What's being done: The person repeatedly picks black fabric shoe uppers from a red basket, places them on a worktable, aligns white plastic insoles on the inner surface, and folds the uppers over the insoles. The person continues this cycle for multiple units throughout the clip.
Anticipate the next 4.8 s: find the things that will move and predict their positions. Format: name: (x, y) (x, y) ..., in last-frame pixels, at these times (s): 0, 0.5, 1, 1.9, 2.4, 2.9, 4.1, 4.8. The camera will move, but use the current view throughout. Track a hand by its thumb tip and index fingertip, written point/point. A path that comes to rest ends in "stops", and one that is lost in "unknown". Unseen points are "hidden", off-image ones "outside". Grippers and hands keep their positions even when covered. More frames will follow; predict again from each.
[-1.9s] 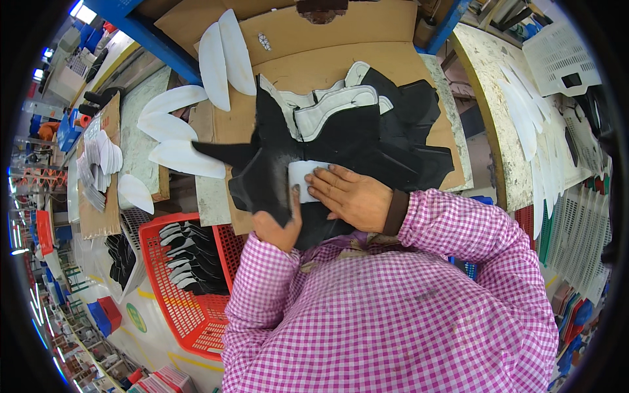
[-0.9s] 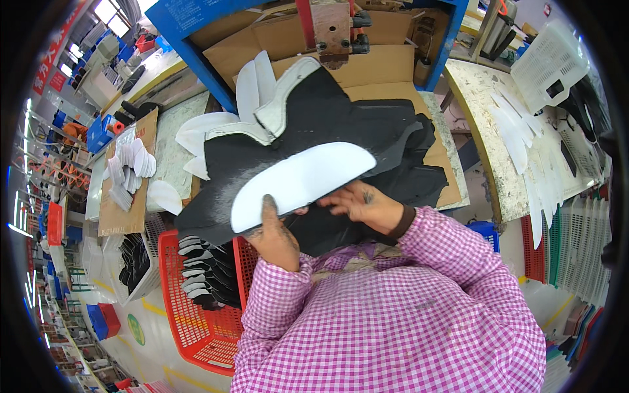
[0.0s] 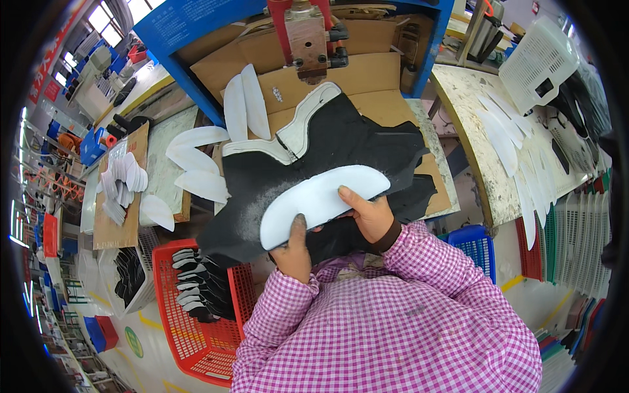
black fabric shoe upper with white collar: (310, 179) (293, 202) (254, 219) (184, 348) (212, 315) hidden hidden hidden
white half-moon plastic insert: (319, 199) (310, 216) (268, 238) hidden hidden hidden hidden hidden
black fabric shoe upper with white collar: hidden (347, 188) (347, 188) (347, 188) (326, 215) (335, 218) (263, 120) (366, 135)
left hand: (298, 216)/(297, 208) (314, 229)/(293, 209) (287, 245)/(276, 229) (200, 343)/(193, 343) (218, 316)/(213, 317) (235, 261)/(233, 244) (199, 165)/(204, 152) (277, 156)/(272, 152)
right hand: (342, 193)/(338, 181) (326, 221)/(312, 188) (289, 208)/(265, 175) (277, 237)/(241, 233) (330, 191)/(319, 157) (357, 201)/(359, 163) (352, 98)/(346, 95) (451, 132)/(446, 126)

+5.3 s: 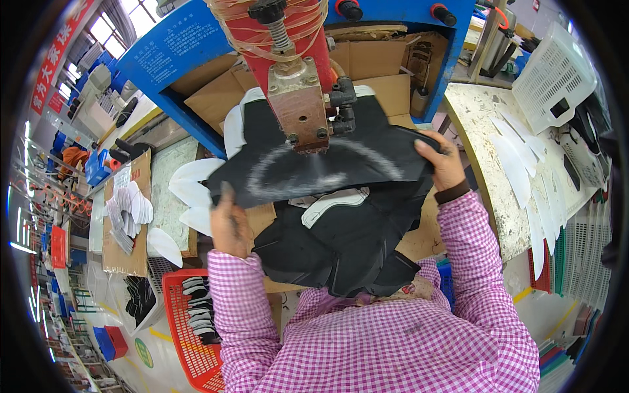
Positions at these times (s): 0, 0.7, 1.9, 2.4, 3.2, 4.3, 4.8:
black fabric shoe upper with white collar: (319, 157) (349, 175) (336, 164) (323, 176) (348, 228) stops
white half-moon plastic insert: (233, 131) (233, 131) (233, 131) (233, 131) (237, 132) (277, 264) (334, 290)
left hand: (231, 183)/(236, 173) (264, 202)/(262, 192) (249, 196)/(248, 184) (233, 215)/(226, 199) (251, 150)/(217, 131) (272, 255)/(292, 232) (329, 276)/(346, 260)
right hand: (423, 144)/(420, 136) (440, 162)/(438, 154) (438, 144)/(435, 135) (434, 160)/(432, 149) (457, 193)/(455, 193) (354, 287)/(347, 282) (386, 279)/(387, 275)

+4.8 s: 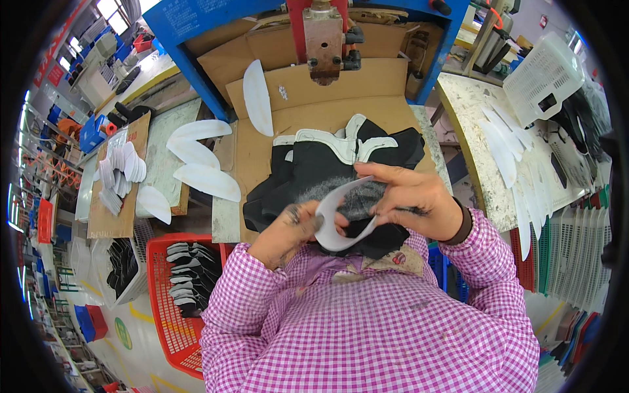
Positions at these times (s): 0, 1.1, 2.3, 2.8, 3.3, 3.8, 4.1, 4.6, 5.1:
black fabric shoe upper with white collar: (339, 182) (326, 179) (321, 168) (318, 168) (319, 161) (319, 163) (318, 164) (318, 163) (317, 172)
white half-moon plastic insert: (331, 226) (369, 191) (322, 185) (325, 185) (335, 193) (331, 201) (322, 192) (307, 188) (311, 193)
left hand: (324, 218)/(340, 209) (315, 212)/(313, 205) (329, 215)/(314, 197) (322, 209)/(310, 183) (328, 189)/(322, 172) (326, 193)/(321, 185) (310, 184)/(308, 180) (279, 168)/(271, 163) (286, 182)/(284, 178)
right hand: (382, 220)/(384, 215) (399, 194)/(404, 190) (356, 202)/(352, 193) (362, 204)/(365, 195) (360, 207)/(361, 196) (350, 200)/(348, 195) (349, 196)/(340, 192) (381, 225)/(388, 174) (391, 202)/(384, 156)

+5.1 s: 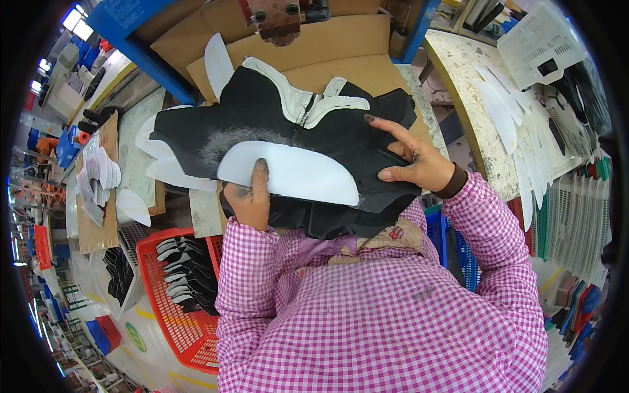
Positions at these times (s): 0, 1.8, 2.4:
black fabric shoe upper with white collar: (295, 147) (301, 122) (360, 132)
white half-moon plastic insert: (290, 173) (314, 153) (394, 146)
left hand: (261, 164)/(258, 159) (263, 167)/(268, 154) (324, 193)/(321, 178)
right hand: (382, 176)/(371, 123) (357, 247)/(344, 218) (409, 132)/(400, 122)

